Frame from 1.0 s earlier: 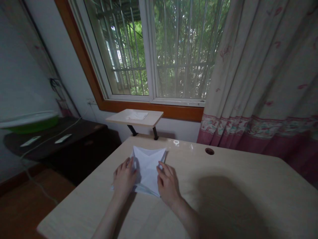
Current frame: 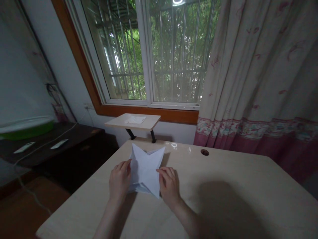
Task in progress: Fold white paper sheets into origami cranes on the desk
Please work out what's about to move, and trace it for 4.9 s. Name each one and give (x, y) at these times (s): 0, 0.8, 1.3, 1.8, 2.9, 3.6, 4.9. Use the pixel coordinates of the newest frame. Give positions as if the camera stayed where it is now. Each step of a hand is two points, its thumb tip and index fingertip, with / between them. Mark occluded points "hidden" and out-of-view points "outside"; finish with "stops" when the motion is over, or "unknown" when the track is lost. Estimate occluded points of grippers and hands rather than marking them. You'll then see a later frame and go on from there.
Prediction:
creased white paper sheet: (143, 170) (193, 177) (204, 190) (203, 191) (204, 195) (204, 196) (203, 198)
left hand: (129, 166)/(132, 162) (177, 165)/(181, 164) (185, 183)/(189, 178) (181, 185)/(189, 185) (200, 231)/(202, 193) (203, 236)/(201, 195) (206, 222)/(199, 186)
right hand: (161, 174)/(155, 171) (209, 179)/(203, 178) (227, 196)/(219, 191) (225, 193)/(221, 190) (225, 194)/(218, 187) (228, 201)/(218, 182) (232, 202)/(210, 186)

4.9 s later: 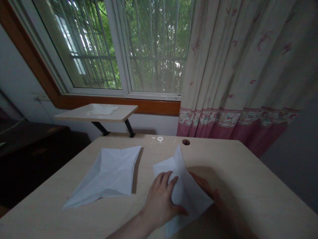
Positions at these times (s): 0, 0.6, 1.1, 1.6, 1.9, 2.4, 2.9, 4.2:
creased white paper sheet: (182, 190) (176, 192) (175, 193) (176, 196) stops
left hand: (185, 213)/(179, 178) (154, 172)/(154, 161) (161, 176)/(160, 163) (171, 187)/(175, 172) (177, 191)/(179, 175) (176, 192)/(180, 177) (176, 197)/(182, 184) (173, 188)/(179, 180)
right hand: (209, 190)/(189, 176) (196, 212)/(185, 185) (188, 207)/(181, 187) (188, 209)/(180, 195) (190, 205)/(182, 200) (192, 190)/(191, 195) (191, 193)/(192, 199) (196, 233)/outside

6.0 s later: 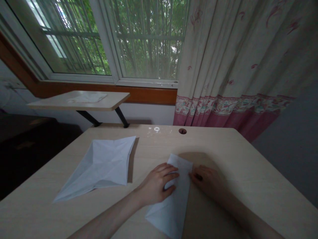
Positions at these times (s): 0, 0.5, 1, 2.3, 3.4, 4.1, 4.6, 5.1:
creased white paper sheet: (174, 192) (174, 192) (174, 192) (172, 178) (173, 180) (179, 181) (183, 178) (186, 178)
left hand: (174, 188)/(181, 177) (173, 188)/(181, 177) (173, 186)/(181, 178) (155, 164)/(160, 155) (165, 165)/(168, 163) (177, 197)/(188, 177) (182, 213)/(191, 182) (177, 210)/(189, 185)
right hand: (193, 173)/(195, 179) (195, 166)/(197, 171) (195, 164)/(195, 169) (185, 182)/(178, 173) (187, 180)/(180, 171) (202, 181)/(194, 165) (206, 179)/(193, 164) (214, 160)/(200, 169)

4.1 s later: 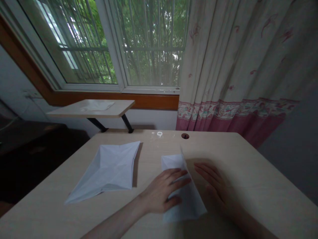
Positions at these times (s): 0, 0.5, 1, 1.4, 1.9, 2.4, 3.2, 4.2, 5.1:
creased white paper sheet: (182, 186) (186, 183) (189, 183) (186, 180) (185, 179) (184, 179) (184, 180) (185, 183) (186, 186)
left hand: (180, 202)/(191, 182) (185, 218)/(195, 187) (181, 216)/(192, 190) (177, 197)/(185, 185) (168, 169)/(165, 156) (164, 170)/(163, 155) (162, 170)/(163, 150) (161, 171)/(160, 150) (157, 171)/(168, 168)
right hand: (205, 186)/(197, 169) (209, 184)/(196, 169) (217, 165)/(203, 174) (207, 165)/(202, 175) (201, 166)/(203, 154) (200, 171)/(202, 154) (199, 169)/(205, 151) (207, 165)/(209, 151) (227, 163)/(209, 168)

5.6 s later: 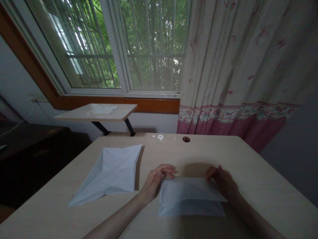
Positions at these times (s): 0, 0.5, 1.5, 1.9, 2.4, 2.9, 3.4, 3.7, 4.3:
creased white paper sheet: (189, 195) (188, 196) (187, 191) (186, 189) (187, 191) (186, 191) (186, 190) (186, 191) (186, 188)
left hand: (160, 172)/(173, 169) (176, 182)/(180, 183) (176, 199)/(185, 184) (179, 197)/(183, 178) (181, 198)/(182, 176) (180, 205)/(182, 176) (178, 206)/(182, 178) (177, 214)/(184, 185) (179, 203)/(181, 200)
right hand: (220, 167)/(209, 180) (197, 189)/(194, 192) (194, 195)/(185, 181) (193, 199)/(185, 178) (192, 207)/(187, 177) (192, 208)/(187, 178) (192, 208)/(187, 179) (193, 206)/(187, 180) (197, 214)/(190, 181)

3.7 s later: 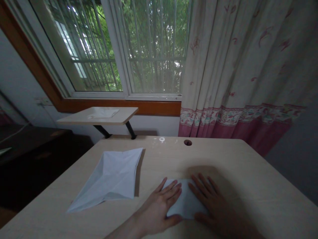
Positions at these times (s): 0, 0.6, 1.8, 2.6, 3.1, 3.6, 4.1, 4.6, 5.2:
creased white paper sheet: (188, 198) (188, 195) (196, 186) (193, 184) (199, 200) (195, 194) (194, 191) (188, 192) (189, 195)
left hand: (179, 223)/(186, 192) (181, 211)/(183, 208) (169, 188)/(172, 178) (167, 193)/(172, 193) (174, 219)/(178, 210) (175, 214)/(182, 210) (184, 220)/(189, 205) (186, 227)/(190, 203) (178, 205)/(184, 198)
right hand: (196, 215)/(189, 186) (200, 223)/(192, 187) (213, 187)/(213, 177) (221, 181)/(218, 184) (220, 174)/(216, 174) (213, 176)/(219, 160) (212, 185)/(204, 176) (204, 196)/(194, 188) (203, 191)/(197, 180)

